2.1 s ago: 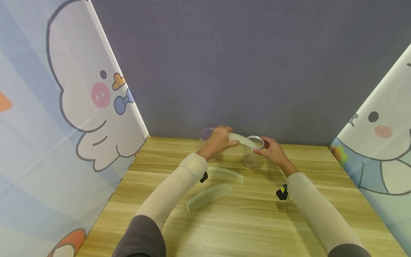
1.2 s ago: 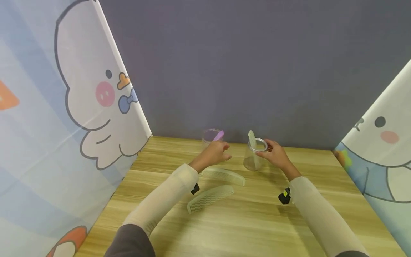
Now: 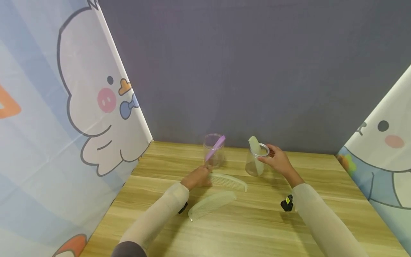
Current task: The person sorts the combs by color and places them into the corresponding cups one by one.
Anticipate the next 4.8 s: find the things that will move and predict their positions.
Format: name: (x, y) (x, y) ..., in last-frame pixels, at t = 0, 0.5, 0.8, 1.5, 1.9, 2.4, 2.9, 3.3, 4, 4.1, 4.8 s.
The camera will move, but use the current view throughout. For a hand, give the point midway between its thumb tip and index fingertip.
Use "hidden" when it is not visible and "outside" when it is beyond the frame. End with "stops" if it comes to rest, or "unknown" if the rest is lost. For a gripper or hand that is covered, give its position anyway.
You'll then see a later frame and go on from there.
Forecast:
pale green comb: (228, 181) (228, 181) (228, 181) (228, 182) (226, 181) (225, 178) (225, 175) (226, 172) (233, 152) (234, 150) (243, 141)
left hand: (212, 181) (211, 184) (211, 184) (211, 185) (210, 186) (211, 181) (211, 178) (212, 171) (217, 151) (219, 147) (231, 136)

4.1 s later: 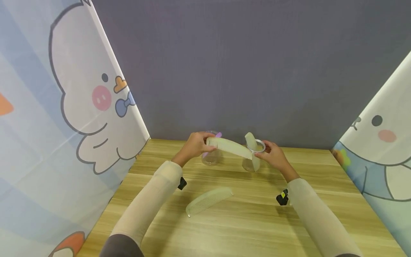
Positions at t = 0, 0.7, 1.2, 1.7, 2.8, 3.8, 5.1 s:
pale green comb: (230, 146) (239, 137) (244, 135) (255, 149) stops
left hand: (215, 144) (227, 133) (235, 126) (239, 126) (223, 162) (201, 202) (195, 214)

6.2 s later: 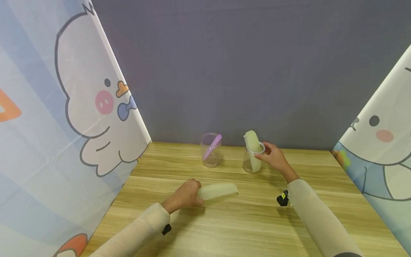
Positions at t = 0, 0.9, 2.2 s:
pale green comb: (214, 191) (217, 167) (240, 142)
left hand: (199, 201) (205, 173) (226, 142)

